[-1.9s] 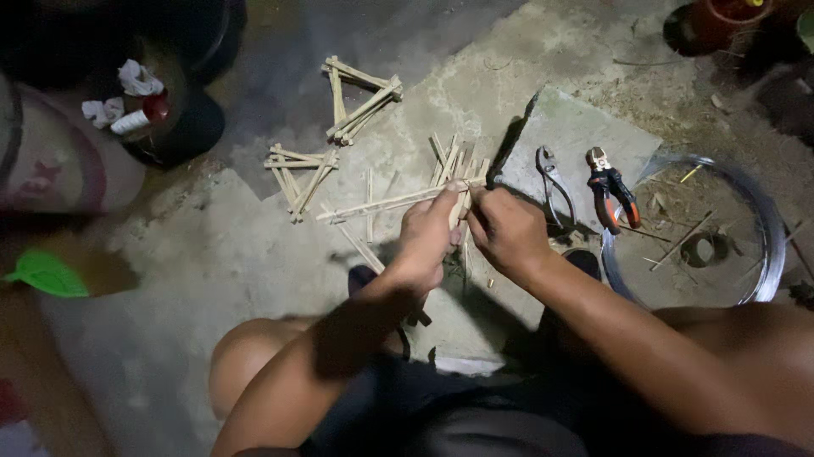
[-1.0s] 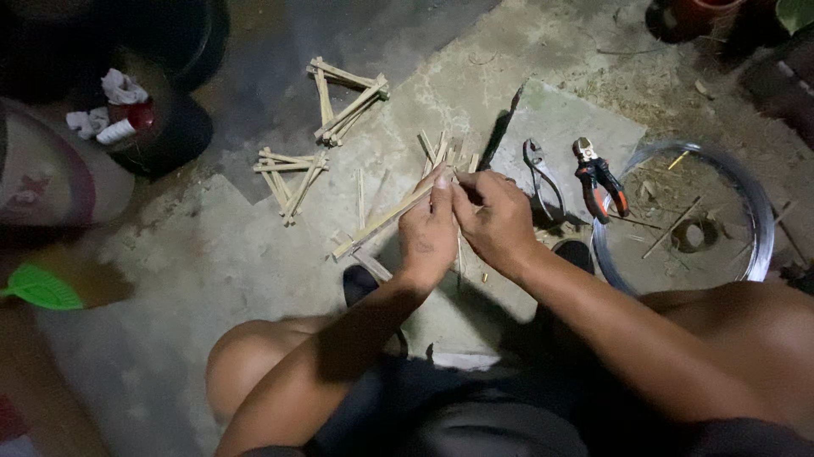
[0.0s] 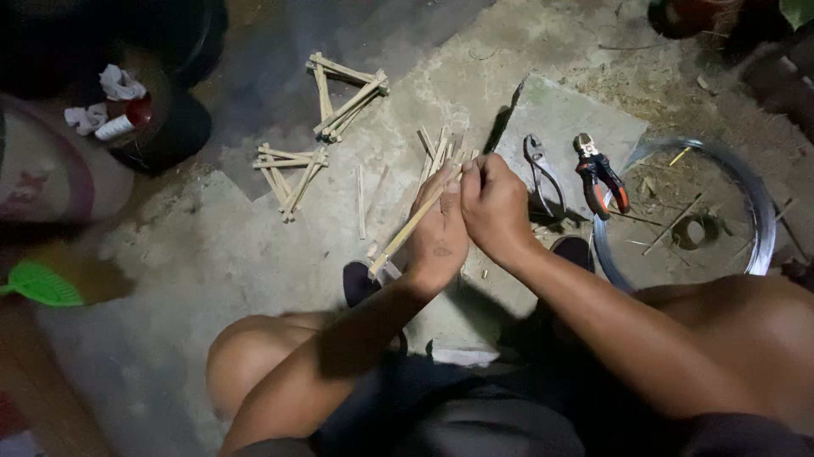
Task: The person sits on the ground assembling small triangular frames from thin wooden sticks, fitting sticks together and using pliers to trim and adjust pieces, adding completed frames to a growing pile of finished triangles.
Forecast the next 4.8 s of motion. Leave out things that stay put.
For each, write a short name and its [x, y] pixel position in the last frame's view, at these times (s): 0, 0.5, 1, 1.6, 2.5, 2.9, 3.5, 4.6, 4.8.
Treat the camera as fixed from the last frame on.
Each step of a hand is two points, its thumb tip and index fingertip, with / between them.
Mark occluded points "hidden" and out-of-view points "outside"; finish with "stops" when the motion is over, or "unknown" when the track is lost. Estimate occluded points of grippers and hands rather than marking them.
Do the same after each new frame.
large triangular wooden stick frame: [415, 220] [418, 220] [404, 211] [379, 190] [373, 184] [371, 199] [383, 203] [354, 191] [362, 189]
orange and black wire cutters: [596, 171] [596, 171] [596, 171] [588, 158] [571, 131] [448, 214] [453, 206] [587, 140] [591, 160]
left hand: [452, 181]/[450, 161] [458, 184]/[459, 153] [451, 177]/[454, 153] [437, 167]/[446, 154] [416, 158]/[412, 130] [423, 163]/[422, 133] [431, 169]/[429, 137] [411, 169]/[418, 155] [422, 172]/[433, 164]
right hand: [468, 164]/[473, 169] [479, 161]/[485, 176] [472, 172]/[478, 166] [528, 133]/[532, 131] [542, 167]/[536, 152] [456, 248]/[442, 235] [453, 235]/[451, 223] [568, 155]/[599, 142] [578, 167]/[617, 142]

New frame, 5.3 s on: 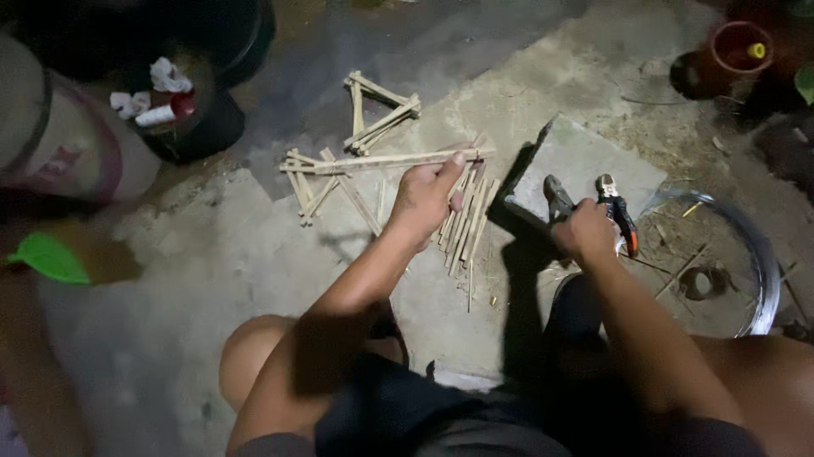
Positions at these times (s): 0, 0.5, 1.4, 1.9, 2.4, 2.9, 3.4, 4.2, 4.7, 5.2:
large triangular wooden stick frame: [388, 164] [370, 111] [356, 160] [348, 173] [345, 180] [356, 170] [367, 179] [368, 186] [361, 178] [372, 181]
gray metal slip-joint pliers: [560, 203] [515, 128] [466, 178] [464, 186] [483, 201] [488, 192] [479, 191] [480, 207] [492, 203] [489, 197]
left hand: [461, 156]/[476, 167] [441, 101]/[449, 85] [424, 149]/[428, 125] [431, 158]/[429, 130] [436, 168]/[438, 142] [432, 161]/[436, 143] [438, 168]/[440, 148] [439, 173]/[438, 151] [440, 165]/[443, 149] [446, 170]/[448, 157]
right hand: [551, 217]/[579, 204] [520, 185]/[498, 141] [488, 225]/[463, 166] [469, 220]/[470, 202] [496, 227]/[471, 254] [501, 235]/[494, 174] [502, 236]/[486, 170] [482, 237]/[480, 256] [492, 241]/[487, 204] [521, 235]/[510, 175]

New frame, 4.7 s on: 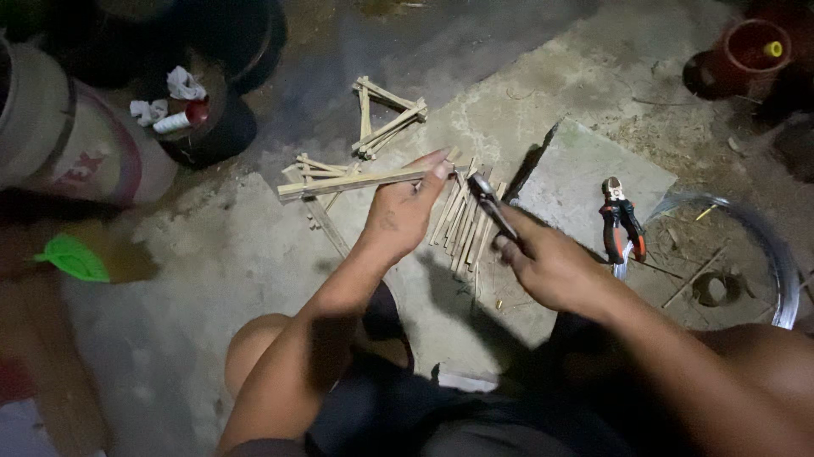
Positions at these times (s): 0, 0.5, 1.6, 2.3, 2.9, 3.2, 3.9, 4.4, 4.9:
large triangular wooden stick frame: [365, 182] [376, 184] [377, 184] [389, 192] [398, 194] [400, 192] [372, 173] [374, 171] [388, 178]
left hand: [443, 169]/[447, 153] [449, 174]/[452, 160] [447, 176]/[449, 158] [453, 180]/[454, 159] [454, 181]/[454, 159] [454, 180]/[454, 158] [445, 169]/[457, 147] [445, 166]/[453, 157] [455, 172]/[455, 162]
right hand: [496, 244]/[491, 207] [525, 239]/[514, 179] [494, 237]/[488, 245] [514, 240]/[506, 184] [516, 242]/[509, 184] [516, 241]/[507, 186] [511, 224]/[477, 221] [522, 238]/[515, 177] [523, 235]/[506, 178]

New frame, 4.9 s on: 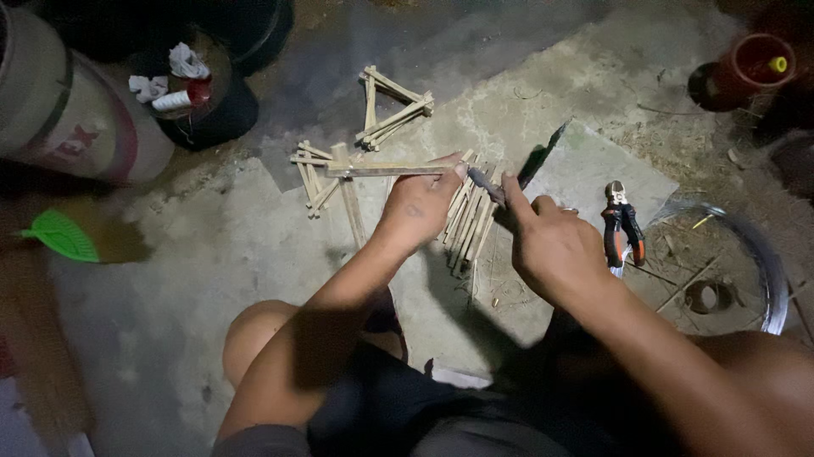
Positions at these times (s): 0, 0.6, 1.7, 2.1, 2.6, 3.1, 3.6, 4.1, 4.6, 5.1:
large triangular wooden stick frame: [392, 170] [400, 198] [402, 137] [381, 143] [374, 155] [405, 190] [426, 211] stops
orange and black wire cutters: [621, 220] [621, 220] [621, 220] [618, 211] [622, 175] [483, 190] [481, 185] [482, 186] [483, 185] [481, 211]
gray metal slip-joint pliers: [492, 190] [515, 206] [570, 207] [580, 213] stops
left hand: [460, 167]/[460, 157] [458, 159]/[463, 137] [462, 120]/[486, 124] [434, 117]/[461, 124] [442, 134]/[451, 127] [457, 148]/[453, 114] [471, 159]/[467, 123] [470, 161]/[465, 125] [472, 161]/[467, 126] [468, 179]/[463, 167]
right hand: [524, 234]/[511, 176] [533, 211]/[524, 194] [581, 209]/[588, 201] [591, 207]/[633, 183] [632, 153]/[601, 171] [466, 229]/[469, 204] [461, 222]/[465, 193] [459, 224]/[463, 195] [462, 226]/[463, 210] [454, 242]/[458, 236]

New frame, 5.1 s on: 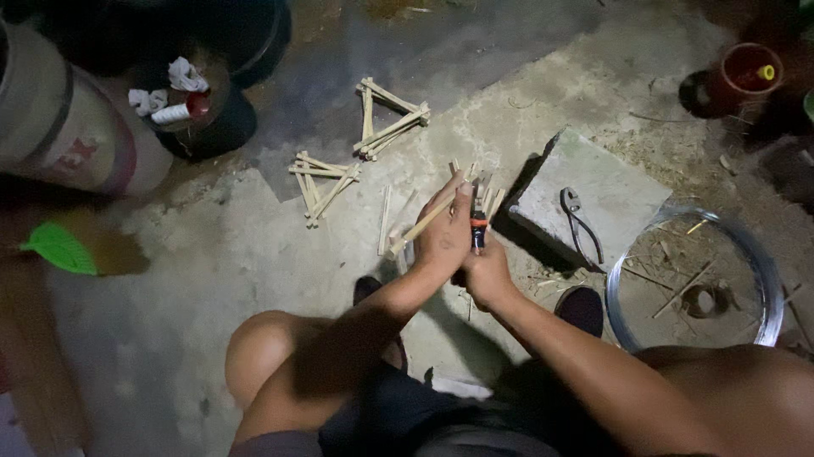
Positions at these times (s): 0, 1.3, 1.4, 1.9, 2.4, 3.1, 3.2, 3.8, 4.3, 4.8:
large triangular wooden stick frame: [426, 220] [394, 204] stops
orange and black wire cutters: [478, 221] [548, 197] [548, 191] [494, 224] [507, 213] [498, 226] [497, 217] [502, 206] [520, 206] [541, 220]
left hand: [465, 188]/[460, 176] [455, 170]/[468, 171] [457, 177]/[466, 173] [453, 169]/[460, 214] [446, 173]/[461, 201] [447, 170]/[462, 195] [443, 175]/[457, 206] [434, 178]/[456, 200] [434, 181]/[465, 197] [436, 180]/[471, 191]
right hand: [452, 250]/[456, 244] [519, 228]/[517, 209] [521, 232]/[515, 213] [491, 256]/[490, 225] [491, 243]/[493, 227] [486, 243]/[505, 195] [487, 239]/[513, 188] [493, 236]/[528, 174] [501, 233]/[550, 172] [509, 240]/[558, 181]

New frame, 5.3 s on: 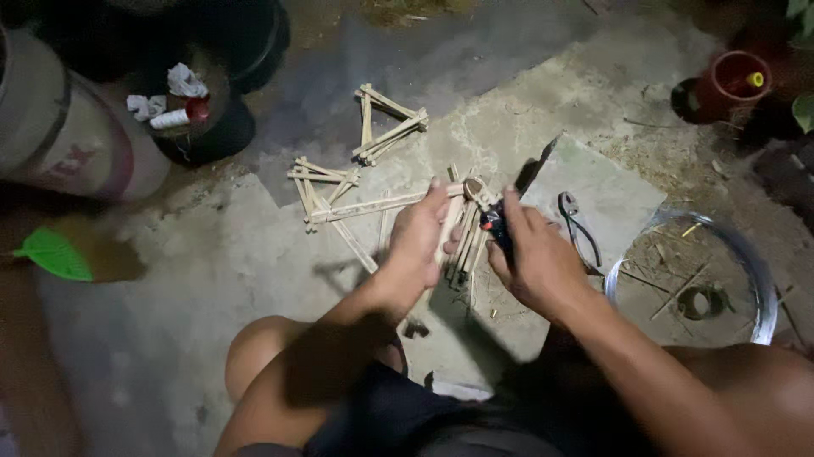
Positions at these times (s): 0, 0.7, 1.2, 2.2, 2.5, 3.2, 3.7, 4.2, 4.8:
large triangular wooden stick frame: [388, 211] [405, 201] [474, 252] [507, 133] [479, 150] [482, 164] [481, 174] [482, 204] [468, 234]
orange and black wire cutters: [493, 220] [561, 175] [613, 214] hidden hidden hidden [611, 222] stops
left hand: [435, 182]/[468, 197] [466, 199]/[477, 219] [524, 324]/[487, 317] [454, 215]/[445, 165] [425, 178]/[435, 179] [413, 168]/[438, 183] [433, 190]/[439, 200] [448, 201]/[447, 204] [451, 179]/[455, 185]
right hand: [493, 243]/[520, 182] [539, 199]/[575, 156] [594, 221]/[625, 211] [594, 162]/[584, 162] [564, 179]/[551, 172] [545, 187]/[528, 179] [533, 194]/[521, 191] [530, 196]/[523, 184] [510, 223]/[505, 211]

